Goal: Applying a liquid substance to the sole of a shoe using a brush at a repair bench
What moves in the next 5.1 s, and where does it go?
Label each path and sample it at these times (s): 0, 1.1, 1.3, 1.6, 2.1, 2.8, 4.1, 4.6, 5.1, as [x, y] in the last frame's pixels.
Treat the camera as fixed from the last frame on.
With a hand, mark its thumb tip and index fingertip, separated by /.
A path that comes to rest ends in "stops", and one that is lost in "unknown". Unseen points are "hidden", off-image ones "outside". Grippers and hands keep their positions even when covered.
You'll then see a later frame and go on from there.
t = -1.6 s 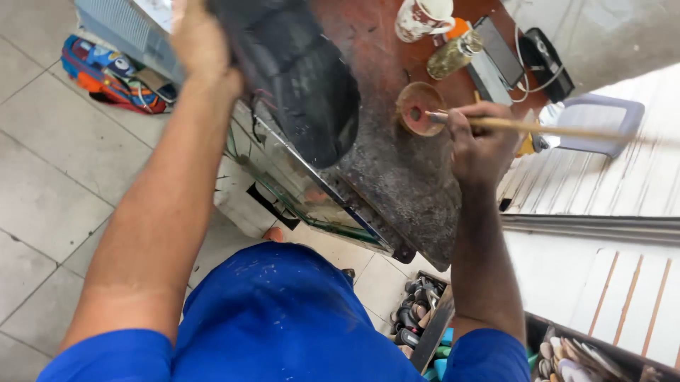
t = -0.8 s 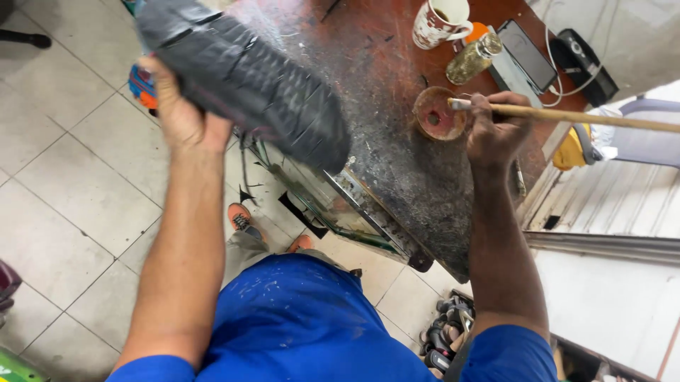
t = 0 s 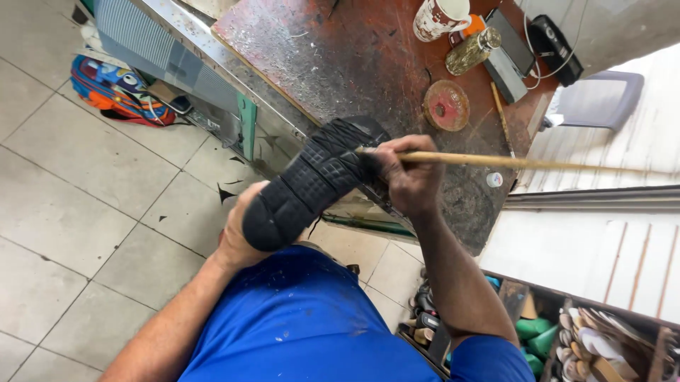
long wooden-handled brush: [499, 162] [510, 141] [510, 127] [494, 139] [533, 132] [558, 159] [462, 159] [413, 147] [426, 183]
left hand: [294, 239]/[277, 185] [286, 222]/[277, 182] [292, 220]/[279, 180] [294, 223]/[283, 183] [290, 231]/[279, 182] [287, 229]/[277, 182] [292, 237]/[278, 183] [293, 242]/[286, 186] [294, 243]/[284, 184]
right hand: [383, 142]/[394, 145] [397, 129]/[399, 137] [381, 133]/[389, 136] [360, 136]/[368, 139] [409, 127]/[419, 132] [450, 135]/[444, 140] [335, 167]/[353, 161] [336, 154]/[352, 156] [356, 182]/[371, 184]

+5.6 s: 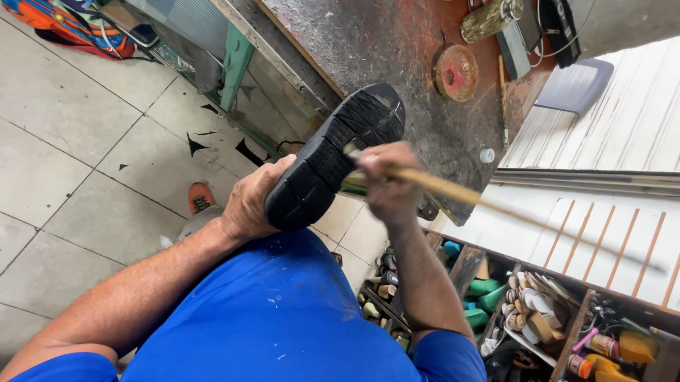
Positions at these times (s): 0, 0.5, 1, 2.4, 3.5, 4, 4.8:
long wooden-handled brush: [473, 197] [476, 153] [515, 129] [472, 147] [443, 214] [522, 180] [503, 96]
left hand: [301, 212]/[294, 153] [301, 211]/[292, 154] [301, 206]/[293, 153] [302, 207]/[292, 146] [281, 200]/[283, 145] [287, 203]/[285, 150] [294, 204]/[284, 157]
right hand: [382, 144]/[385, 159] [422, 131]/[429, 144] [376, 140]/[387, 145] [363, 155]/[375, 151] [367, 157]/[366, 169] [406, 136]/[413, 145] [398, 89]/[411, 97]

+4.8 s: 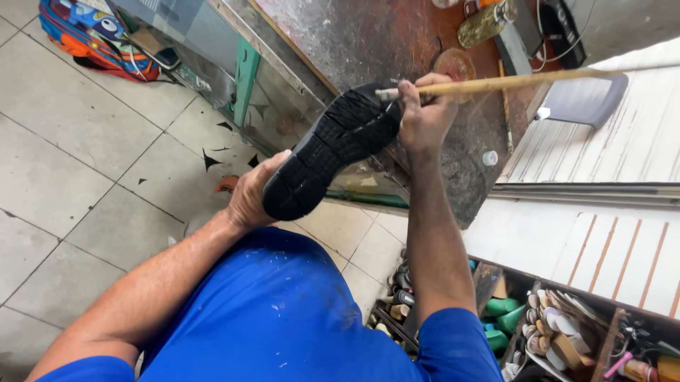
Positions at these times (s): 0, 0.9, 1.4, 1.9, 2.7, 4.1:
long wooden-handled brush: [499, 83] [479, 70] [609, 54] [546, 72] [523, 64] [475, 46]
right hand: [396, 82]/[409, 88] [375, 77]/[384, 89] [483, 54]/[495, 59] [485, 59]/[495, 67] [387, 73]/[400, 79] [364, 94]/[378, 95]

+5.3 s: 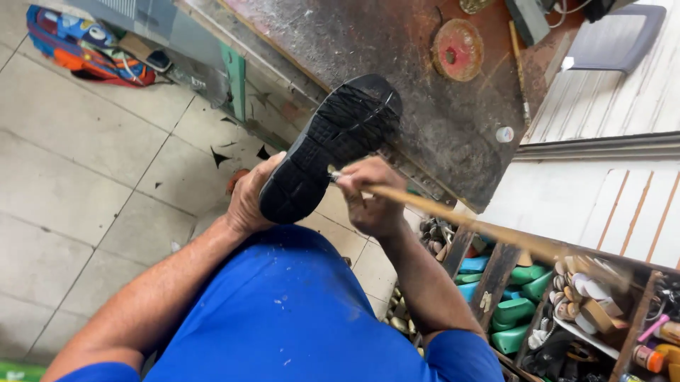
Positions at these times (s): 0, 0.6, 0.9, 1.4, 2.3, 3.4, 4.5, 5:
long wooden-handled brush: [473, 225] [421, 188] [600, 70] [586, 1] [454, 130] [427, 200] [540, 135] [436, 98]
left hand: [299, 198]/[284, 152] [299, 205]/[286, 153] [293, 200]/[278, 155] [290, 203]/[279, 152] [301, 211]/[292, 149] [297, 208]/[292, 147] [306, 211]/[284, 147] [307, 207]/[294, 156]
right hand: [370, 164]/[364, 174] [314, 209]/[319, 207] [505, 48]/[518, 55] [465, 36]/[478, 37] [332, 165]/[350, 160] [342, 180]/[361, 188] [407, 103]/[420, 108] [318, 133]/[332, 137]

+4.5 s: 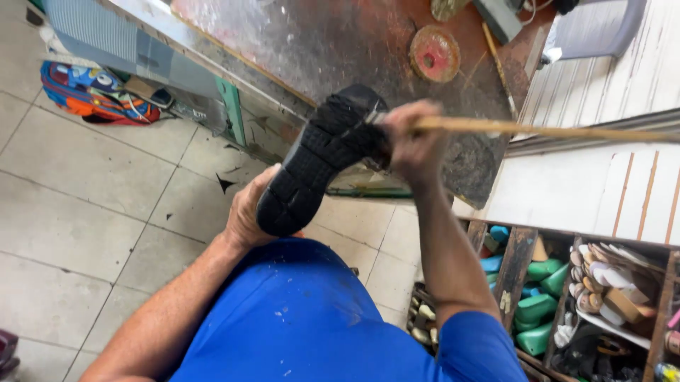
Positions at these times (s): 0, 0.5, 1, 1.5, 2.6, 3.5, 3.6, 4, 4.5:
black-soled sneaker: [319, 160] [319, 166] [281, 194] [185, 208] [241, 243] outside outside outside outside
long wooden-handled brush: [515, 128] [409, 102] [635, 35] [544, 4] [363, 222] outside outside outside outside
left hand: [304, 222]/[278, 163] [304, 217]/[287, 169] [267, 262]/[235, 196] [198, 271]/[147, 213] [265, 278]/[221, 240] outside outside outside outside
right hand: [388, 111]/[401, 114] [305, 146]/[319, 148] [496, 42]/[512, 46] [441, 45]/[451, 43] [259, 269]/[282, 253] outside outside outside outside

